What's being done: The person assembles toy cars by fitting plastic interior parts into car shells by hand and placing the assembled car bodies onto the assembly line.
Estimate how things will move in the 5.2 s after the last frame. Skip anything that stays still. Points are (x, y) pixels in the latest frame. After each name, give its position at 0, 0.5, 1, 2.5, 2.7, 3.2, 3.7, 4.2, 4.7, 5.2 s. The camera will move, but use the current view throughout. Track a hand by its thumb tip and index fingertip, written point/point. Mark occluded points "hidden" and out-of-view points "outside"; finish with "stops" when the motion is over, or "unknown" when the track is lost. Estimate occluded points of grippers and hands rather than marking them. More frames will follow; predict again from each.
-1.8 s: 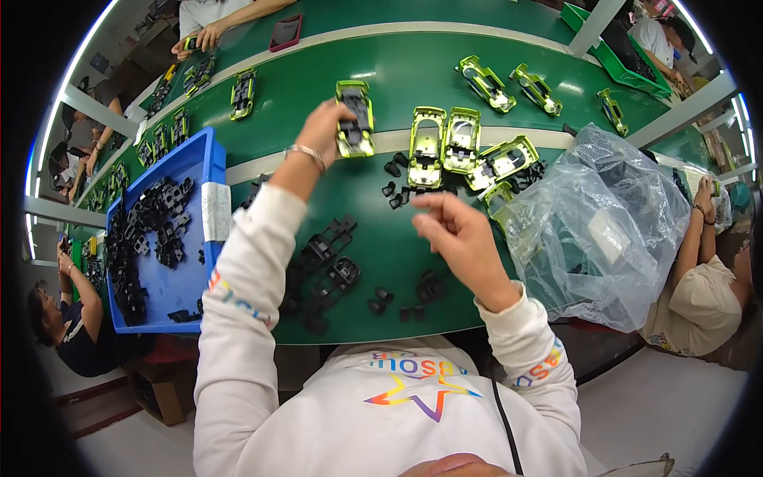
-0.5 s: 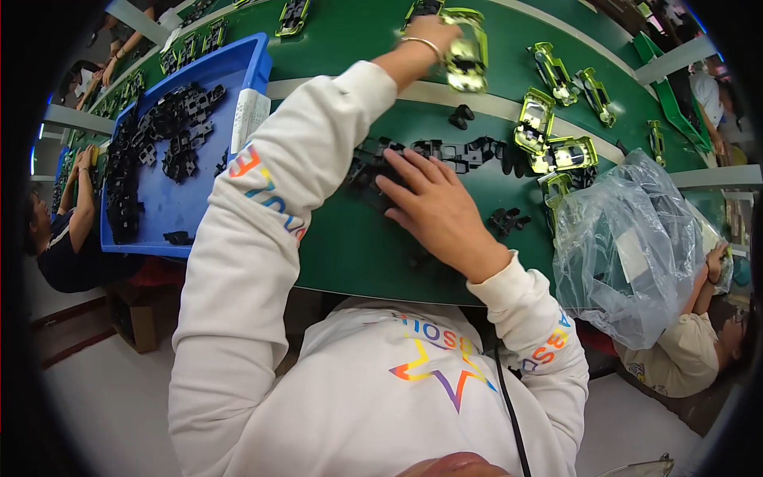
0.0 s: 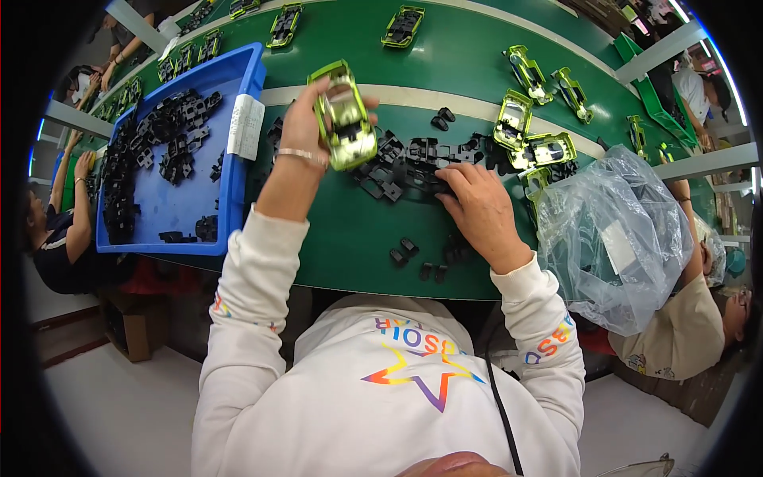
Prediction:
lime green toy car shell: (342, 114) (420, 213) (435, 177) (421, 154) (427, 149) (423, 149) (424, 145) (432, 147) (397, 124) (375, 124)
black plastic car interior: (427, 176) (451, 178) (450, 160) (405, 150) (404, 148) (405, 148) (405, 143) (406, 140) (373, 127) (368, 132)
left hand: (326, 80)/(351, 83) (432, 178)/(427, 158) (439, 162)/(422, 140) (361, 133)/(402, 121) (366, 128)/(412, 119) (367, 129)/(409, 119) (362, 128)/(407, 115) (403, 152)/(415, 122) (370, 118)/(381, 103) (364, 124)/(375, 106)
right hand: (444, 199)/(444, 175) (461, 184)/(444, 154) (457, 189)/(460, 154) (432, 199)/(429, 155) (424, 199)/(431, 156) (432, 201)/(430, 156) (427, 191)/(437, 155) (431, 195)/(432, 162) (494, 178)/(491, 165) (482, 157)/(469, 140)

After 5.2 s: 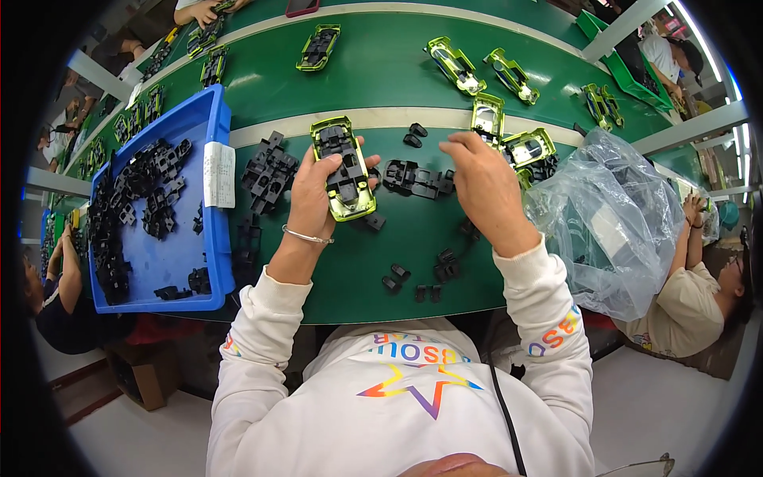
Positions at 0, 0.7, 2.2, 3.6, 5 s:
lime green toy car shell: (342, 168) (337, 195) (365, 91) hidden (297, 47)
lime green toy car shell: (455, 66) (455, 66) (455, 66) (348, 56) (335, 188)
black plastic car interior: (341, 162) (336, 187) (365, 88) hidden (297, 45)
black plastic car interior: (411, 179) (411, 179) (411, 179) (411, 179) (413, 147)
left hand: (335, 154)/(344, 133) (337, 149)/(367, 147) (353, 86)/(357, 78) (343, 45)/(348, 53) (320, 164)/(345, 157)
right hand: (460, 168)/(445, 152) (385, 187)/(357, 167) (445, 181)/(442, 161) (434, 220)/(431, 205) (432, 165)/(427, 142)

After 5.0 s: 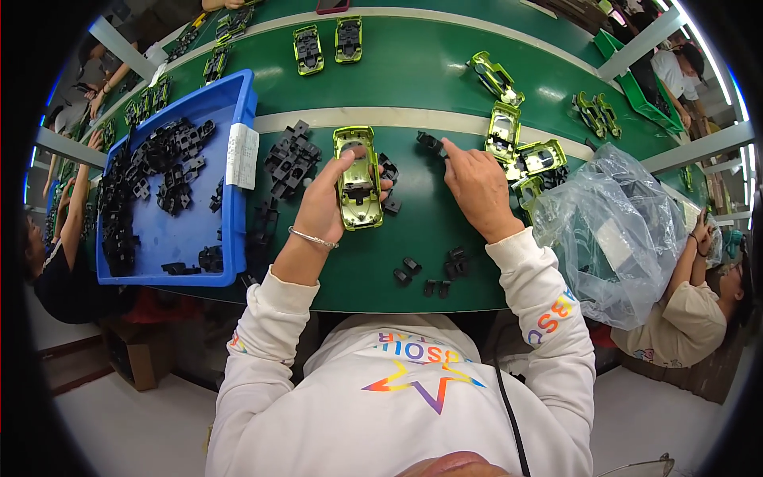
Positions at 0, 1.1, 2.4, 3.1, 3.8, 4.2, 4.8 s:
lime green toy car shell: (358, 176) (402, 167) (397, 155) (403, 168) (374, 124) (407, 158) (424, 183)
black plastic car interior: (433, 147) (440, 163) (395, 152) (398, 156) (366, 113) (400, 151) (420, 169)
small black plastic seat piece: hidden hidden (497, 226) (497, 226) (497, 226) (479, 230) (435, 195)
left hand: (344, 154)/(367, 151) (380, 141)/(399, 132) (355, 154)/(407, 145) (389, 170)/(403, 144) (359, 112)/(370, 86) (391, 150)/(406, 125) (409, 179)/(419, 144)
right hand: (450, 166)/(446, 144) (434, 197)/(452, 153) (401, 200)/(413, 154) (413, 212)/(408, 166) (502, 199)/(503, 173) (477, 245)/(479, 233) (453, 188)/(445, 176)

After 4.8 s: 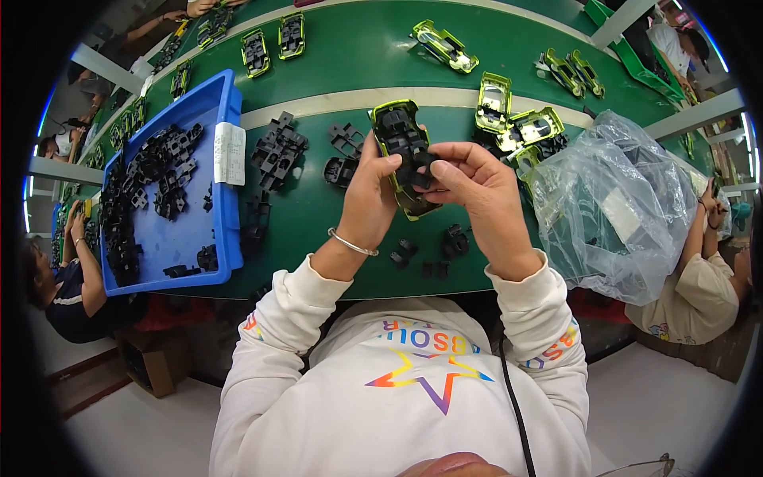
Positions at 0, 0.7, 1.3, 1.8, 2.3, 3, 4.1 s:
lime green toy car shell: (405, 159) (401, 153) (411, 155) (383, 75) (355, 36) (335, 38) (335, 38)
lime green toy car shell: (444, 47) (444, 47) (444, 47) (444, 47) (444, 47) (450, 28) (274, 162)
black plastic car interior: (402, 145) (398, 138) (411, 145) (385, 73) (355, 35) (335, 37) (335, 37)
black plastic car interior: (348, 140) (348, 140) (348, 140) (348, 140) (348, 140) hidden (397, 132)
small black plastic seat piece: (417, 171) (403, 157) (402, 165) hidden hidden hidden hidden
left hand: (393, 157)/(402, 121) (396, 159)/(389, 112) (398, 157)/(403, 119) (372, 70)/(374, 66) (353, 38)/(353, 38) (407, 49)/(404, 62) (318, 127)/(325, 112)
right hand: (439, 162)/(431, 151) (417, 159)/(428, 150) (442, 170)/(446, 161) (468, 204)/(469, 180) (457, 181)/(453, 163) (456, 192)/(453, 176) (415, 151)/(412, 123)

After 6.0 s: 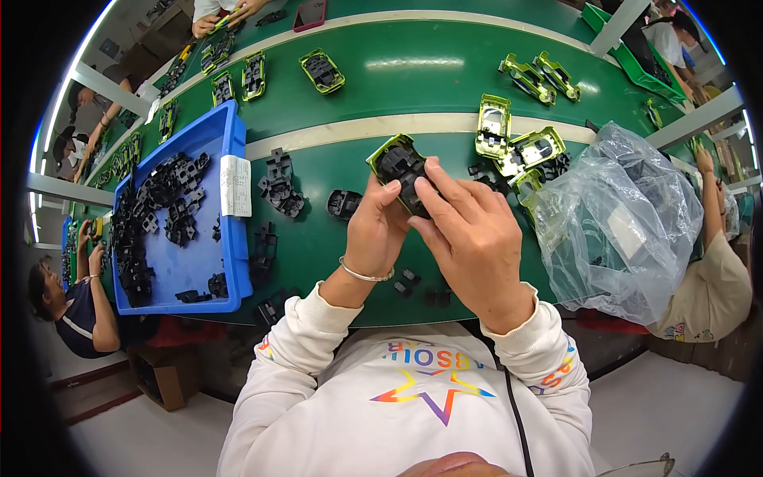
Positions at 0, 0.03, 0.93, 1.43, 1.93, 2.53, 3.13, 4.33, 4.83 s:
lime green toy car shell: (405, 176) (405, 176) (357, 160) (382, 159) (408, 167) (413, 171) (413, 177) (334, 69) (334, 69)
lime green toy car shell: (492, 125) (492, 125) (492, 125) (492, 125) (492, 125) (492, 125) (492, 125) (492, 125) (461, 122)
black plastic car interior: (405, 174) (405, 174) (355, 155) (380, 153) (404, 155) (411, 158) (411, 164) (334, 67) (334, 67)
small black plastic seat piece: hidden hidden hidden (465, 192) (422, 178) (419, 180) (415, 182) hidden hidden
left hand: (391, 181)/(410, 153) (392, 180)/(411, 153) (350, 161)/(363, 135) (370, 162)/(379, 142) (401, 177)/(395, 127) (418, 187)/(393, 127) (408, 184)/(414, 140) (466, 103)/(446, 89) (445, 100)/(433, 92)
right hand: (424, 223)/(425, 182) (424, 223)/(425, 183) (507, 194)/(502, 176) (455, 199)/(457, 191) (430, 177)/(425, 168) (426, 179)/(434, 166) (425, 174)/(427, 171) (485, 254)/(480, 237) (510, 249)/(509, 221)

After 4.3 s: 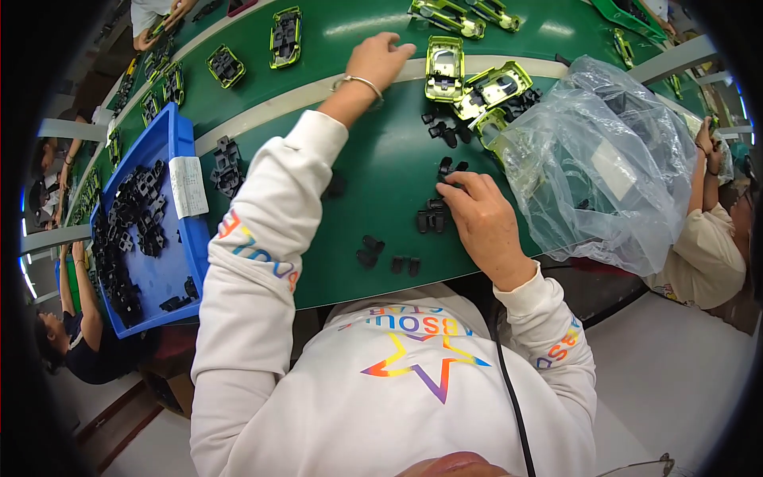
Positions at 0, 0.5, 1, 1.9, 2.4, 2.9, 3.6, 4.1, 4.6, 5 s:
lime green toy car shell: (445, 68) (405, 68) (320, 131) (196, 180) (213, 182) (234, 181) (211, 192) (212, 177) (217, 171) (203, 177)
black plastic car interior: (335, 185) hidden hidden (306, 181) (364, 160) (356, 187) (288, 158) (288, 151) (285, 150) (274, 148)
left hand: (415, 48)/(394, 38) (391, 49)/(378, 44) (310, 103)/(337, 96) (201, 156)/(213, 132) (226, 154)/(235, 132) (232, 157)/(245, 135) (233, 168)/(262, 126) (240, 167)/(273, 122) (242, 172)/(272, 123) (271, 166)/(265, 126)
right hand: (454, 208)/(445, 190) (481, 199)/(476, 169) (447, 160)/(444, 141) (336, 192)/(322, 174) (372, 139)/(373, 123) (379, 197)/(356, 167) (298, 175)/(295, 133) (302, 181)/(299, 139) (299, 181)/(293, 138) (310, 193)/(286, 151)

